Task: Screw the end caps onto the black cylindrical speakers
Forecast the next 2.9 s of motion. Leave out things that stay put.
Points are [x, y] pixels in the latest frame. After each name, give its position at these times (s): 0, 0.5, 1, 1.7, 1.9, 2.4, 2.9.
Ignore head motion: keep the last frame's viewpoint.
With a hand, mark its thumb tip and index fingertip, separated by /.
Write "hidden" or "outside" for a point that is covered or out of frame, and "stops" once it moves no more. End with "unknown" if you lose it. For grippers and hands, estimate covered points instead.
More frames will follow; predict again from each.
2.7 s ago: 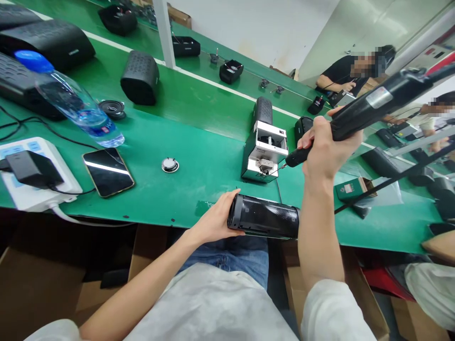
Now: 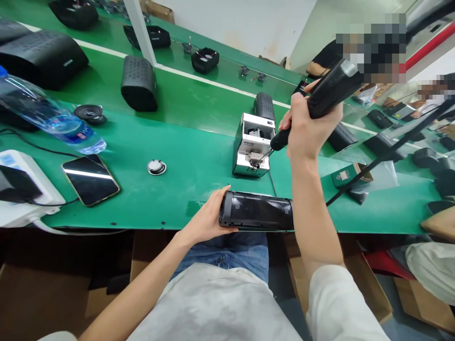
black cylindrical speaker: [257, 211] [258, 211] [256, 210] [256, 210] [257, 212] [253, 213] [232, 207]
black electric screwdriver: [323, 97] [381, 105] [393, 156] [409, 225] [400, 232] [424, 235] outside
left hand: [236, 228]/[233, 186] [236, 227]/[233, 185] [237, 226]/[230, 184] [236, 226]/[230, 184] [235, 226]/[231, 186] [230, 224]/[228, 186] [211, 222]/[202, 184]
right hand: [298, 76]/[310, 93] [326, 101]/[343, 105] unknown

